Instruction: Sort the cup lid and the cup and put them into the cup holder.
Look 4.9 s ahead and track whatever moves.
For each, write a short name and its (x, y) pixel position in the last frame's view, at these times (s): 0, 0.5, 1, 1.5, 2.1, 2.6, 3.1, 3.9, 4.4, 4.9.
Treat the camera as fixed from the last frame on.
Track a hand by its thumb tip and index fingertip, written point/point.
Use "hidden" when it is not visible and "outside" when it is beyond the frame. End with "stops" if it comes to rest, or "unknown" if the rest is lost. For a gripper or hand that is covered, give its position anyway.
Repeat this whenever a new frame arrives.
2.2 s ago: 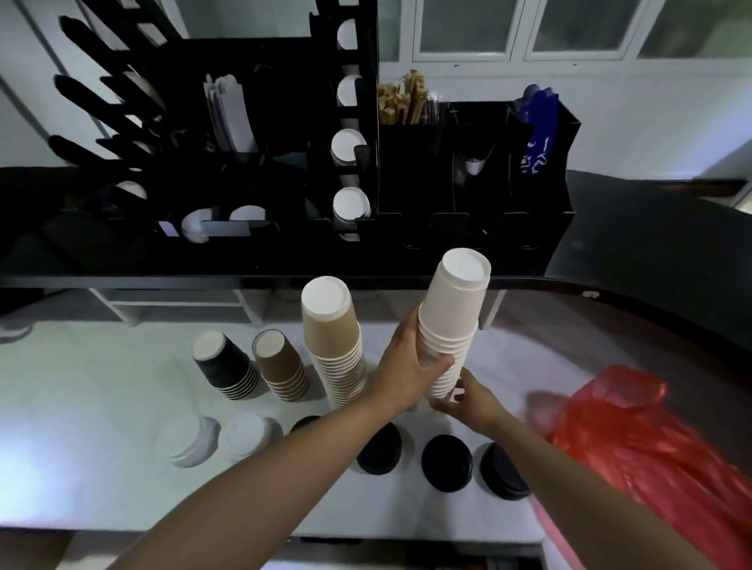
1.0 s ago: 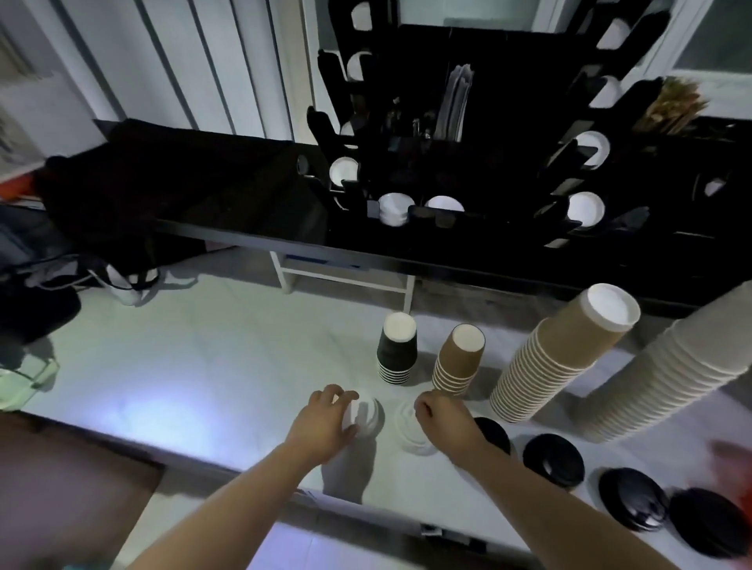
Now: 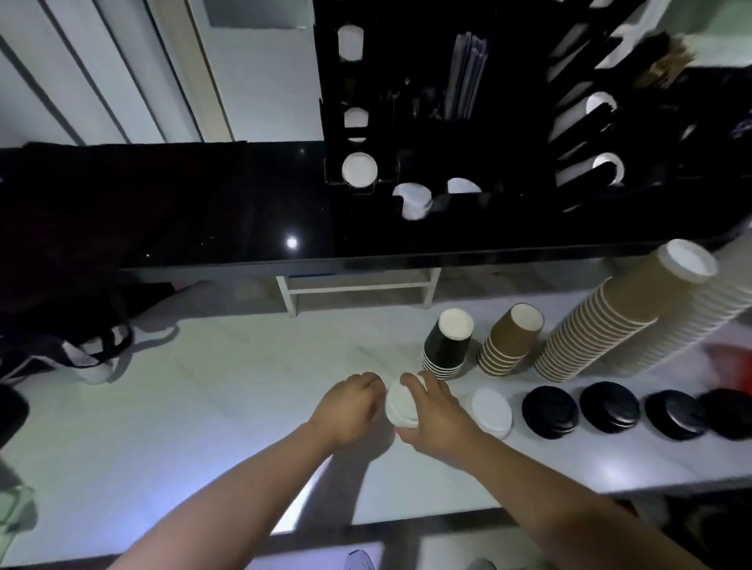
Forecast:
stack of white lids: (403, 404) (431, 230) (424, 161) (410, 174) stops
stack of white lids: (490, 413) (490, 413) (490, 413) (490, 413) (490, 413) (490, 413) (479, 404) (493, 265) (484, 154) (459, 165)
left hand: (372, 401)/(375, 396) (372, 250)/(381, 246) (386, 218)/(395, 203) (374, 223)/(388, 196) (396, 238)/(401, 225) (441, 354)/(424, 366) (419, 402)/(423, 399) (441, 284)/(438, 285) (430, 217)/(434, 196) (425, 206)/(423, 160)
right hand: (399, 431)/(400, 382) (424, 259)/(436, 205) (424, 182)/(431, 136) (412, 197)/(412, 159) (450, 185)/(453, 195) (496, 350)/(500, 359) (471, 428)/(472, 378) (483, 296)/(504, 226) (479, 179)/(493, 118) (462, 172)/(467, 147)

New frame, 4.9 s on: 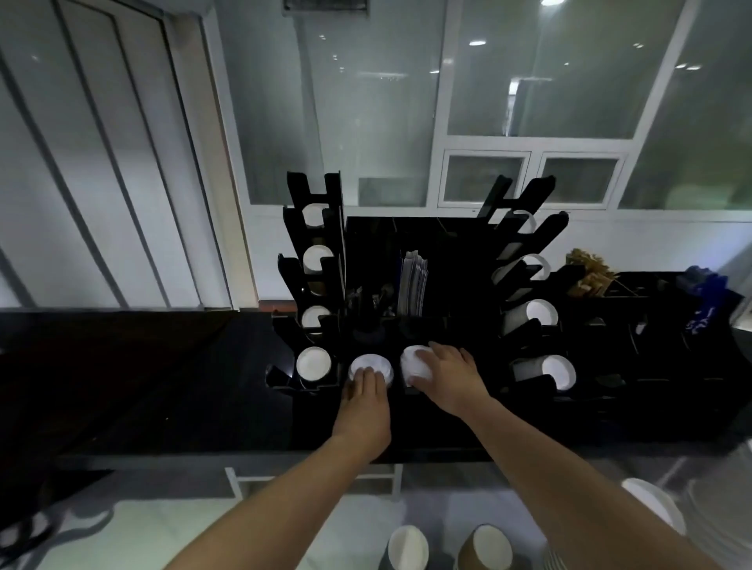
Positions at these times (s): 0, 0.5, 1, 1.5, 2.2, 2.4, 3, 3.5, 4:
stack of black lids: outside outside outside outside outside outside (480, 449) (476, 361) (474, 366)
left hand: (375, 411)/(374, 365) (384, 420)/(388, 377) (414, 505)/(424, 499) outside outside outside (421, 503)/(425, 487) (413, 406)/(421, 387) (422, 400)/(417, 381)
right hand: (412, 377)/(418, 350) (435, 390)/(427, 380) (468, 484)/(472, 491) outside outside outside (462, 473)/(480, 421) (461, 386)/(471, 341) (463, 368)/(471, 352)

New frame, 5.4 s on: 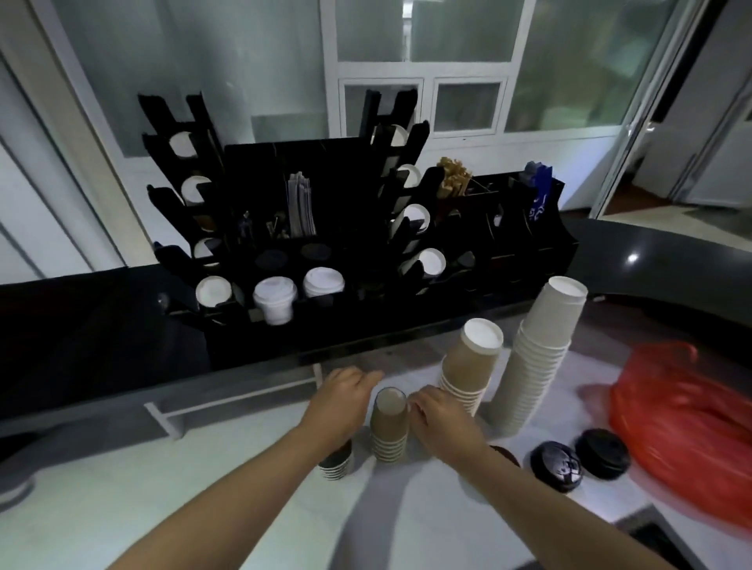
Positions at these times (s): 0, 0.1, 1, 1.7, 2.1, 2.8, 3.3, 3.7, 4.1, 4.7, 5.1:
stack of black lids: (504, 458) (504, 458) (493, 478) (540, 381) (549, 266) (497, 231) (472, 254) (465, 265) hidden hidden hidden
left hand: (356, 402)/(375, 382) (378, 412)/(386, 399) (459, 528)/(459, 515) (476, 406)/(478, 403) (489, 311)/(489, 303) (481, 270)/(476, 251) (476, 271)/(473, 253) (475, 270)/(472, 252) (474, 271)/(471, 252) (549, 272)/(526, 293) (580, 397)/(561, 404)
right hand: (413, 406)/(415, 414) (439, 427)/(441, 436) (492, 506)/(485, 456) (530, 416)/(544, 355) (536, 299)/(559, 232) (498, 254)/(486, 209) (471, 273)/(459, 237) (474, 278)/(461, 265) (474, 274)/(460, 266) (565, 242)/(572, 254) (601, 370)/(595, 368)

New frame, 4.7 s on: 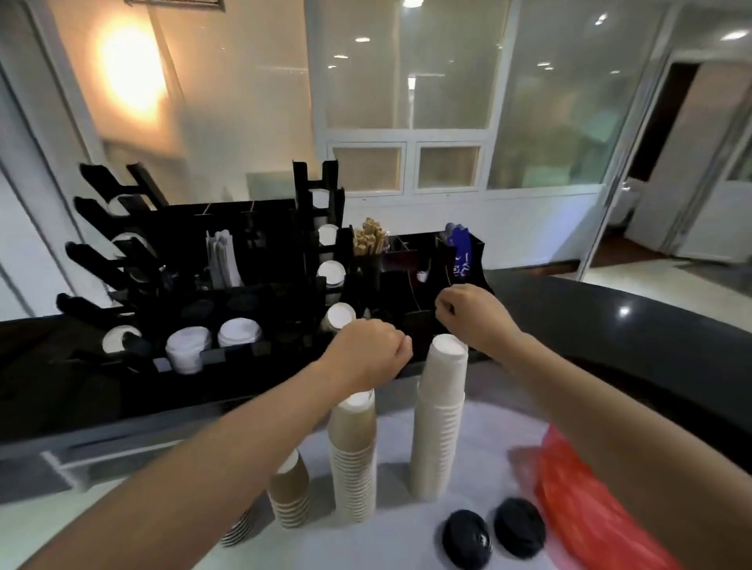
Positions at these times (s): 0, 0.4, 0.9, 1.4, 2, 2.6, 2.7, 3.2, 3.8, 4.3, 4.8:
stack of black lids: (466, 539) (466, 539) (470, 545) (475, 526) (507, 347) (451, 295) (443, 295) (436, 318) hidden hidden hidden
left hand: (407, 334)/(386, 354) (439, 468)/(425, 474) outside (430, 546)/(429, 545) (430, 356)/(436, 354) (417, 327)/(429, 305) (414, 329)/(425, 309) (413, 328)/(425, 311) (412, 320)/(423, 316) (407, 338)/(422, 327) (443, 469)/(441, 467)
right hand: (442, 305)/(448, 317) (482, 439)/(477, 437) outside/(456, 518) (471, 558)/(465, 504) (496, 371)/(507, 324) (450, 313)/(447, 279) (443, 311)/(438, 277) (442, 330)/(431, 310) (468, 315)/(448, 306) (508, 363)/(486, 349) (505, 486)/(501, 454)

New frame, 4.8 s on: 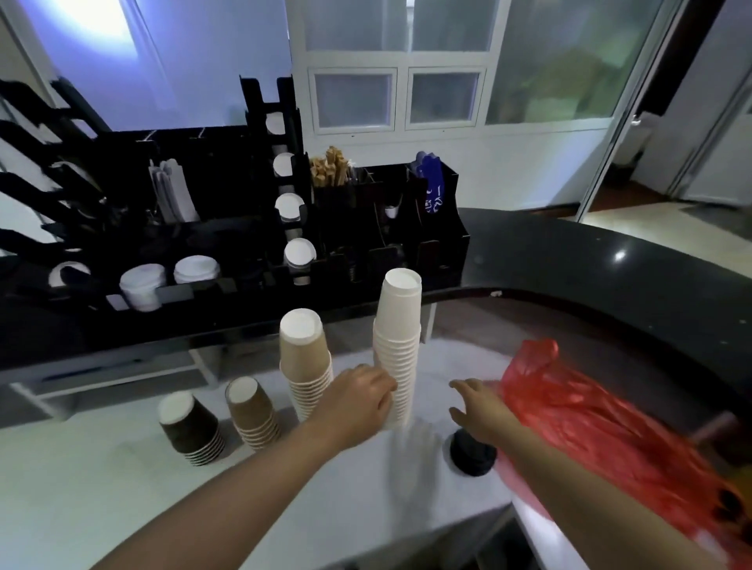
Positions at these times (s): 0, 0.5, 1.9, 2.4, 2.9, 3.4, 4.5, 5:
stack of black lids: (472, 451) (469, 452) (473, 229) (443, 226) (445, 247) hidden hidden hidden
left hand: (386, 392)/(387, 392) (407, 466)/(410, 462) (391, 249)/(400, 245) (382, 261)/(394, 256) (381, 264)/(390, 262) (380, 258)/(382, 256) (215, 322)/(228, 316) (218, 356)/(229, 357)
right hand: (452, 409)/(453, 383) (459, 472)/(464, 433) (459, 256)/(465, 220) (441, 252)/(432, 221) (441, 266)/(433, 243) (452, 234)/(455, 243) (255, 266)/(260, 275) (256, 314)/(272, 323)

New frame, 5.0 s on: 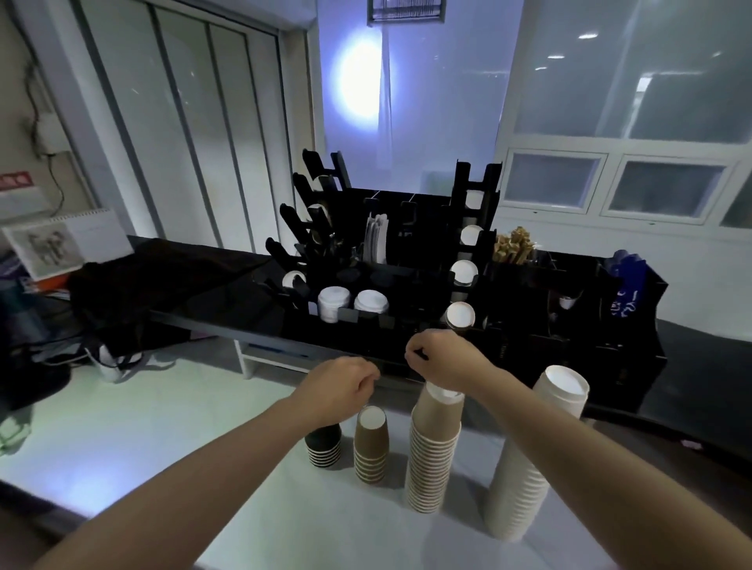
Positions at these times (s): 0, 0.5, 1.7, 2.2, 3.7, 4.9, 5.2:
short stack of black paper cups: (323, 443) (313, 421) (271, 313) (270, 258) (301, 283) stops
short stack of brown paper cups: (371, 444) (371, 444) (371, 444) (371, 444) (371, 444) (342, 375) (313, 299)
left hand: (370, 375)/(376, 378) (307, 396)/(316, 386) (263, 329)/(267, 291) (254, 271)/(251, 236) (266, 311)/(273, 308) (312, 348)/(319, 351) (287, 294)/(289, 297)
right hand: (410, 351)/(419, 364) (331, 390)/(333, 369) (258, 299)/(275, 268) (249, 233)/(264, 207) (311, 299)/(313, 298) (333, 363)/(349, 337) (303, 281)/(323, 255)

